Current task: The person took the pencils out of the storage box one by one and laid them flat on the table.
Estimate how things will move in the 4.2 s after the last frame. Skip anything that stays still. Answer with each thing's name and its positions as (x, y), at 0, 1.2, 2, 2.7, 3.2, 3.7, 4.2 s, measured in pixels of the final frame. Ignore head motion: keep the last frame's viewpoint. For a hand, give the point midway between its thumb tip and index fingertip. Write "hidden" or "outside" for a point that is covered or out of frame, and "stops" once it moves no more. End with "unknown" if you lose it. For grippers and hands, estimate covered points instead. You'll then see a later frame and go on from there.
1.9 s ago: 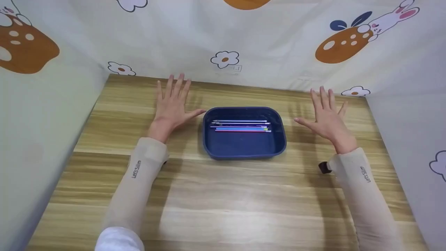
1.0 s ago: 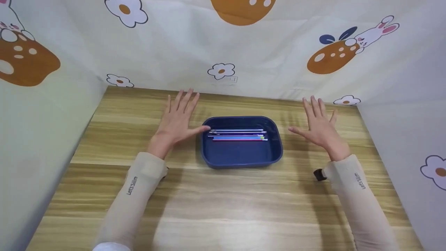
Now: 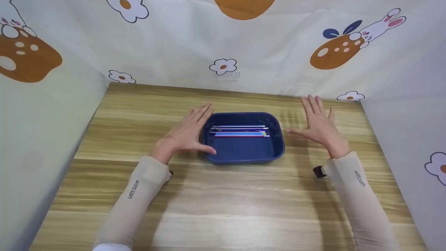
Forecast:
right hand: (292, 115) (282, 116) (267, 117) (251, 121) (245, 126) (240, 137) (241, 141)

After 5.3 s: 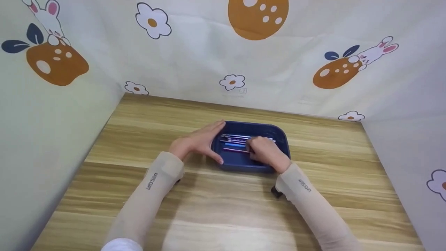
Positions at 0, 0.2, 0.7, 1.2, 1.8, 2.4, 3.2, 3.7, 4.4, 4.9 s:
red pencil: (249, 152) (249, 149) (255, 143) (264, 135) (280, 134) (307, 134) (317, 141) (316, 146) stops
right hand: (248, 152) (248, 150) (256, 145) (264, 138) (280, 137) (304, 137) (313, 144) (313, 149) stops

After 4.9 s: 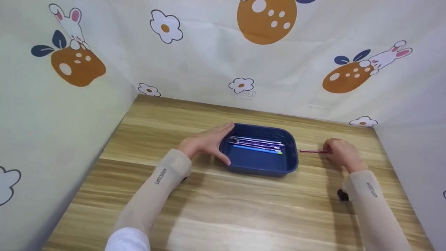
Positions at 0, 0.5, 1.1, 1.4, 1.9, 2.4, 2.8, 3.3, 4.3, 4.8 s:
light blue pencil: (258, 149) (258, 149) (258, 149) (258, 149) (258, 149) (258, 149) (258, 149) (258, 149) (259, 152) (266, 145)
right hand: (323, 155) (325, 151) (318, 146) (312, 143) (304, 140) (294, 138) (284, 139) (269, 142) (262, 155) (270, 148)

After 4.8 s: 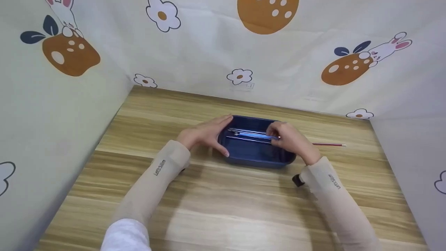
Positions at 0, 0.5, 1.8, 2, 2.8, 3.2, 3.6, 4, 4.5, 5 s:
light blue pencil: (264, 137) (282, 134) (323, 146) stops
right hand: (268, 140) (286, 137) (324, 150) (325, 152) (325, 149) (320, 144) (301, 137) (284, 136) (268, 138) (261, 142)

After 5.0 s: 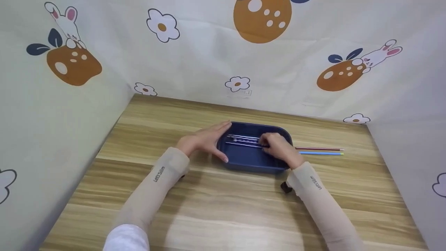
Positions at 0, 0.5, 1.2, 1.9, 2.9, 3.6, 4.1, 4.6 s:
dark pencil with silver stripes: (252, 146) (252, 149) (263, 138) (298, 146) (324, 156) stops
right hand: (259, 148) (259, 152) (274, 144) (303, 149) (329, 159) (330, 160) (329, 157) (308, 146)

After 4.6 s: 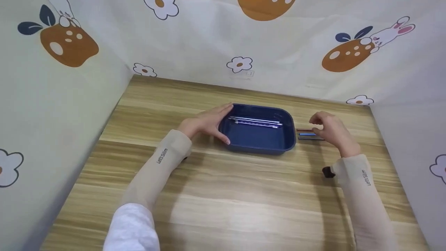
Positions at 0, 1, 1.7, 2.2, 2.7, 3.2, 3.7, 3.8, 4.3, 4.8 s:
purple pencil: (256, 125) (256, 125) (257, 132) (260, 128) (277, 123) (316, 134) (321, 146) stops
right hand: (310, 128) (265, 128) (263, 134) (266, 131) (286, 128) (324, 138) (328, 149) (328, 148) (328, 145) (317, 134)

